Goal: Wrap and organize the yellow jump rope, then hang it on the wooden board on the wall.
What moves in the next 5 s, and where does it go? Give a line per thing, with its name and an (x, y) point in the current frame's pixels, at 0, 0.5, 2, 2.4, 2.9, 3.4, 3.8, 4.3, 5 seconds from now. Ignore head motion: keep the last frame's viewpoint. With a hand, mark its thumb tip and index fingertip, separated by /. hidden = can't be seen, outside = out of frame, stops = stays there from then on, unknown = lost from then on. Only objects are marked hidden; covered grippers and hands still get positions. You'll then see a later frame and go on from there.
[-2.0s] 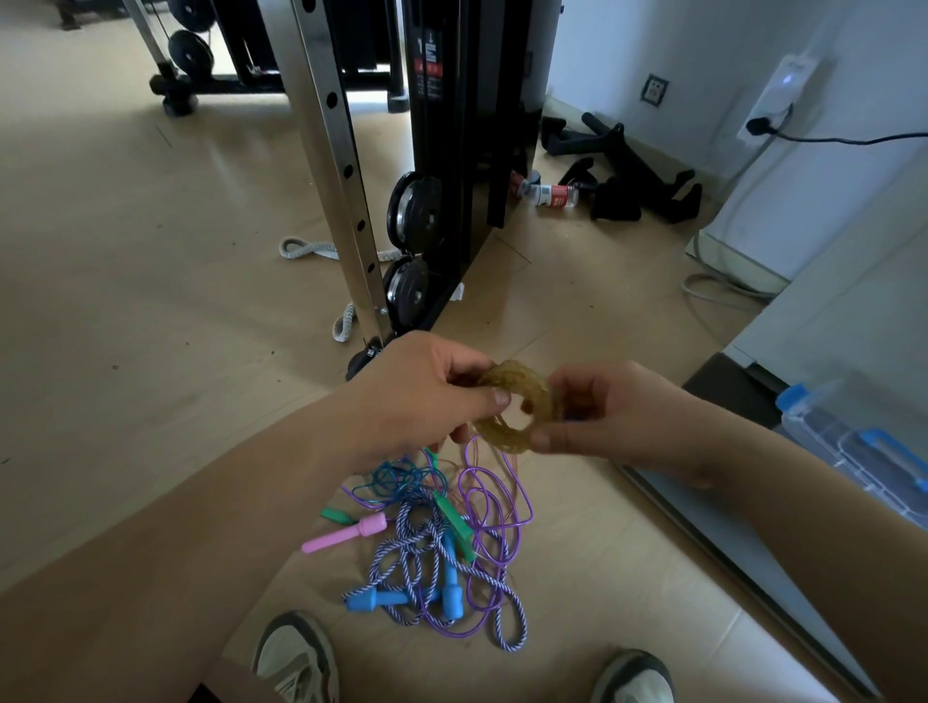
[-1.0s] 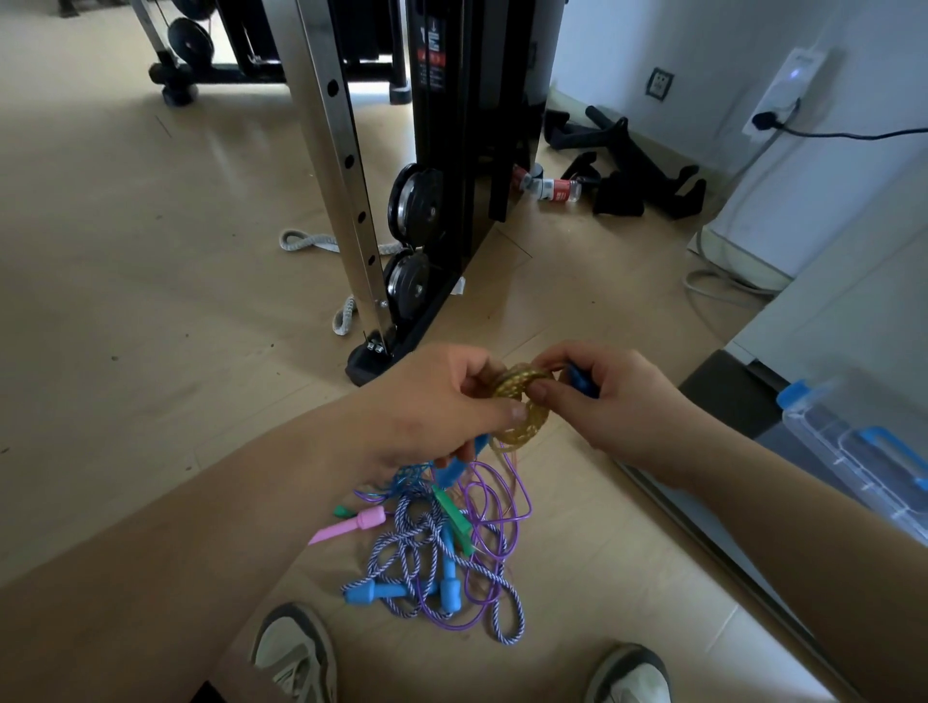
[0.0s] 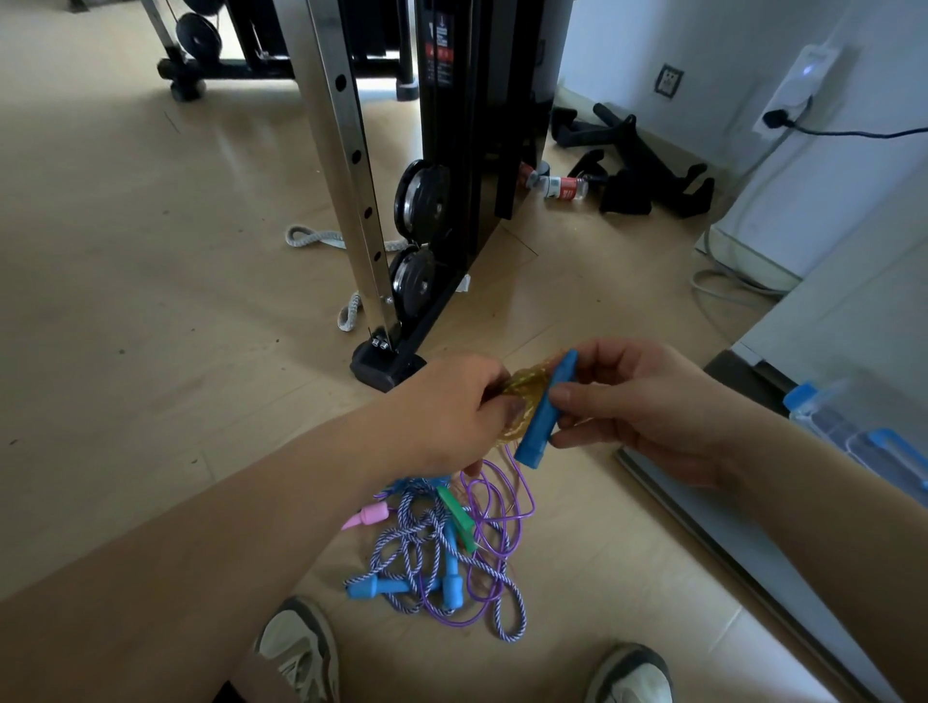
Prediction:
yellow jump rope with blue handles: (528, 401) (534, 418) (531, 385) (533, 374) (528, 390) (522, 379) (519, 383) (530, 392) (524, 404)
left hand: (517, 392)/(507, 411) (540, 416)/(533, 434) (556, 434)/(534, 400) (555, 419)/(537, 378) (550, 431)/(526, 403) (547, 406)/(522, 389) (519, 401)/(508, 390) (532, 378)/(536, 377) (513, 396)/(511, 398)
right hand: (560, 406)/(544, 386) (548, 376)/(543, 377) (553, 394)/(541, 360) (554, 406)/(545, 346) (558, 409)/(537, 355) (550, 400)/(533, 352) (541, 401)/(535, 360) (552, 395)/(537, 367) (577, 439)/(543, 402)

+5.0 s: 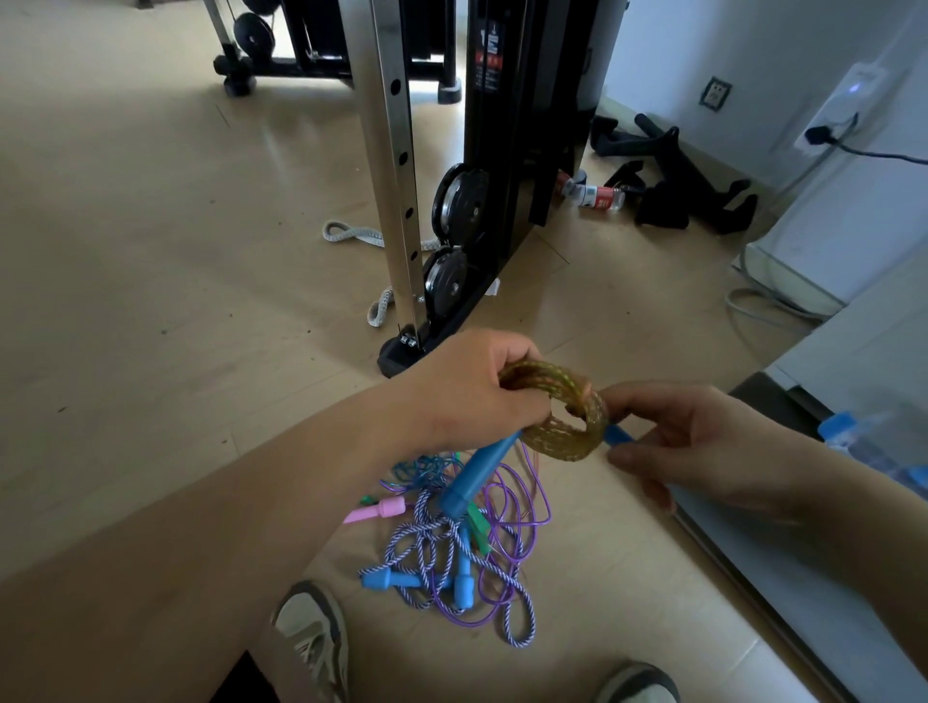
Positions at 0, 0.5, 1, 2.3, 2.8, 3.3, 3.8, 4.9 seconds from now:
yellow jump rope with blue handles: (555, 410) (544, 388) (584, 357) hidden hidden outside outside outside
left hand: (545, 402)/(544, 404) (546, 383)/(540, 382) (580, 359)/(568, 376) unknown
right hand: (607, 450)/(574, 410) (610, 410)/(592, 401) (595, 355)/(602, 384) unknown

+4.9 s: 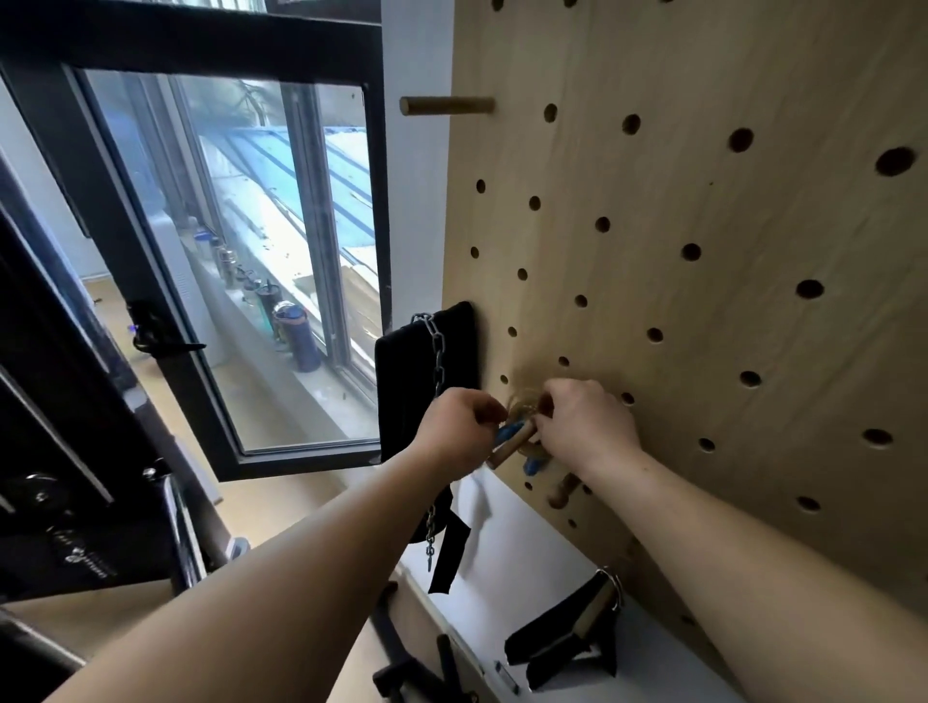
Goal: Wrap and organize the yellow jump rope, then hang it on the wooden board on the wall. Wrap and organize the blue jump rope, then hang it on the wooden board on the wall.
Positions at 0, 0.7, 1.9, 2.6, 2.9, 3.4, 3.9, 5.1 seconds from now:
yellow jump rope with blue handles: (522, 426) (509, 474) hidden hidden hidden hidden hidden hidden
left hand: (487, 420)/(506, 414) (366, 684)/(384, 658) unknown
right hand: (538, 406)/(543, 414) (385, 651)/(402, 656) unknown

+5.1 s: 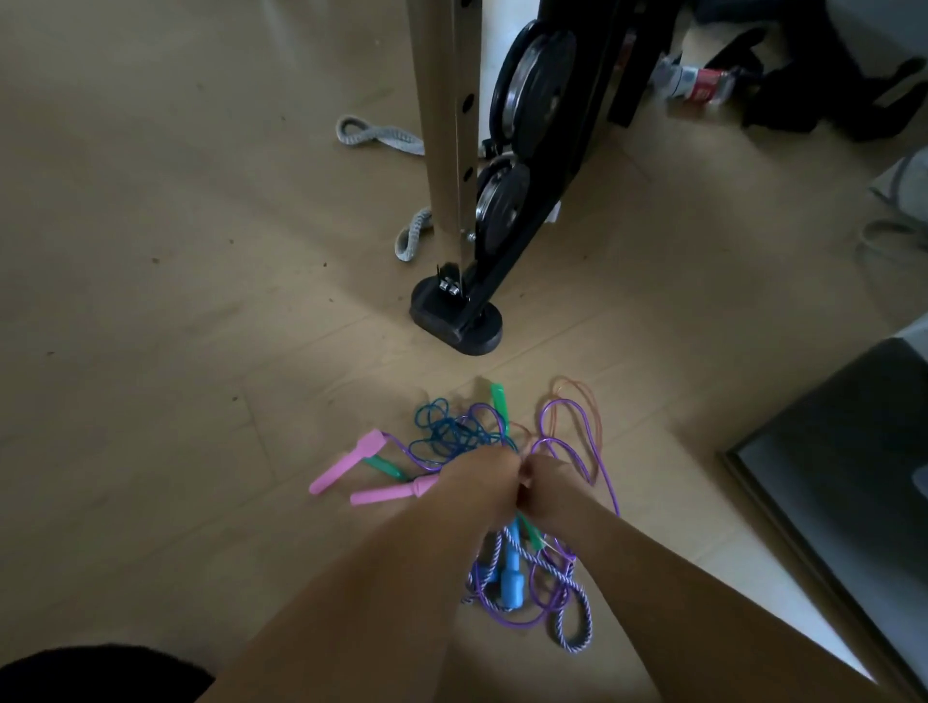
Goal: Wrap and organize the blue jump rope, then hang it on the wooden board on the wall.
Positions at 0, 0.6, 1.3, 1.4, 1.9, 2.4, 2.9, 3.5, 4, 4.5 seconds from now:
blue jump rope with green handles: (455, 432) (501, 451) (650, 436) (654, 471) (596, 402) (606, 479) (598, 486) (600, 449) (580, 420) (564, 417)
left hand: (498, 487)/(504, 477) (489, 473)/(497, 440) (764, 335)/(831, 335) (756, 407)/(804, 391) (601, 442)/(586, 444) (643, 389)/(618, 427) (689, 490)/(612, 476) (657, 487)/(603, 493) (519, 524)/(492, 533) (626, 462)/(614, 462)
right hand: (522, 484)/(523, 474) (524, 469)/(523, 467) (783, 452)/(729, 310) (761, 439)/(720, 322) (761, 317)/(700, 342) (692, 436)/(693, 358) (686, 357)/(691, 417) (767, 423)/(698, 336) (819, 270)/(767, 302) (631, 475)/(567, 434)

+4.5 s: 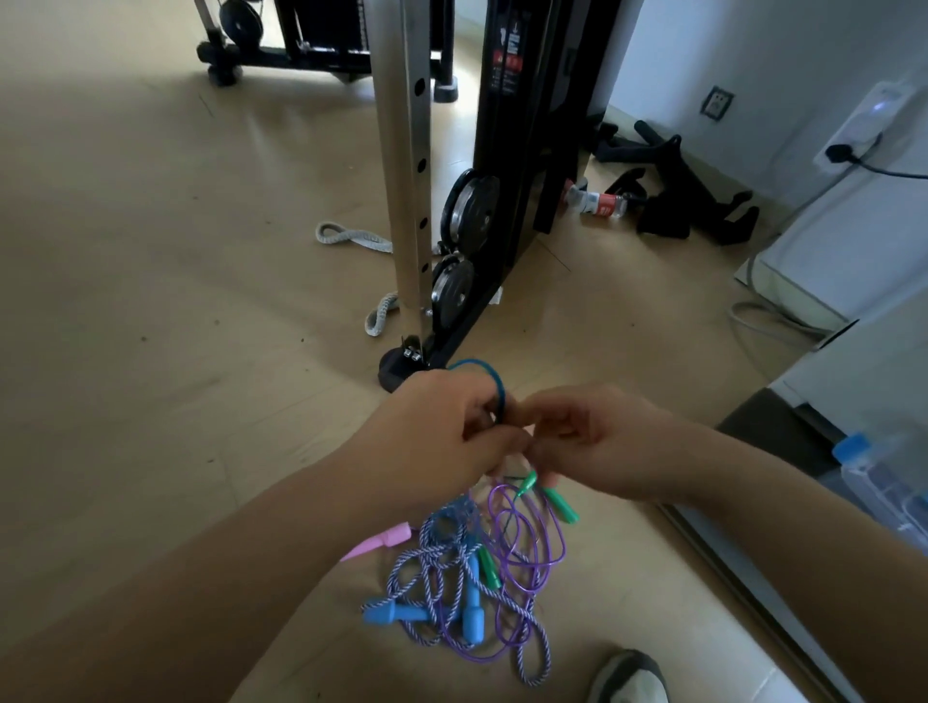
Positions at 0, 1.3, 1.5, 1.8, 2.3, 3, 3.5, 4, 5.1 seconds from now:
blue jump rope with green handles: (494, 428) (490, 456) (496, 448) (488, 452) (513, 433) (494, 439) (495, 438) (491, 431) (517, 454)
left hand: (520, 430)/(514, 431) (437, 520)/(449, 533) (489, 436)/(499, 447) (495, 399)/(509, 406) (491, 483)/(493, 487) (516, 398)/(514, 421) (507, 380)/(507, 409) (479, 375)/(497, 395) (520, 490)/(490, 510)
right hand: (529, 447)/(488, 423) (622, 336)/(605, 351) (570, 406)/(549, 334) (513, 442)/(498, 442) (575, 346)/(556, 367) (542, 420)/(500, 380) (499, 471)/(477, 425) (513, 478)/(492, 423) (575, 395)/(566, 416)

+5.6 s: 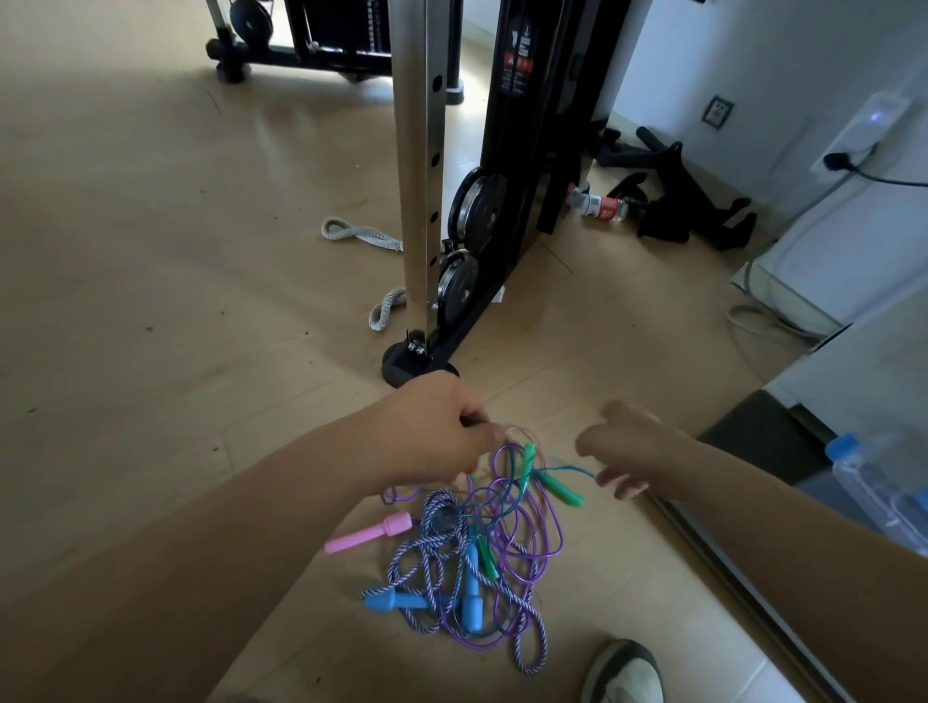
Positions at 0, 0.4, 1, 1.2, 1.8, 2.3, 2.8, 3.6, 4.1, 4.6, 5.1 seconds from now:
blue jump rope with green handles: (505, 473) (512, 436) (521, 460) (508, 431) (522, 429) (521, 412) (517, 424) (509, 381) (534, 384) (567, 420) (560, 426)
left hand: (498, 425)/(472, 458) (515, 407)/(529, 387) (495, 444)/(498, 463) (508, 389)/(510, 408) (518, 485)/(508, 492) (477, 310)/(487, 340) (449, 409)/(471, 373) (490, 400)/(484, 390) (505, 366)/(509, 387) (549, 435)/(522, 455) (529, 416)/(518, 432)
right hand: (583, 448)/(594, 444) (484, 462)/(483, 468) (572, 436)/(585, 429) (480, 501)/(491, 483) (525, 333)/(502, 375) (507, 448)/(506, 483) (526, 365)/(508, 398) (543, 394)/(539, 448) (553, 388)/(552, 442) (575, 340)/(574, 372) (562, 351)/(550, 380)

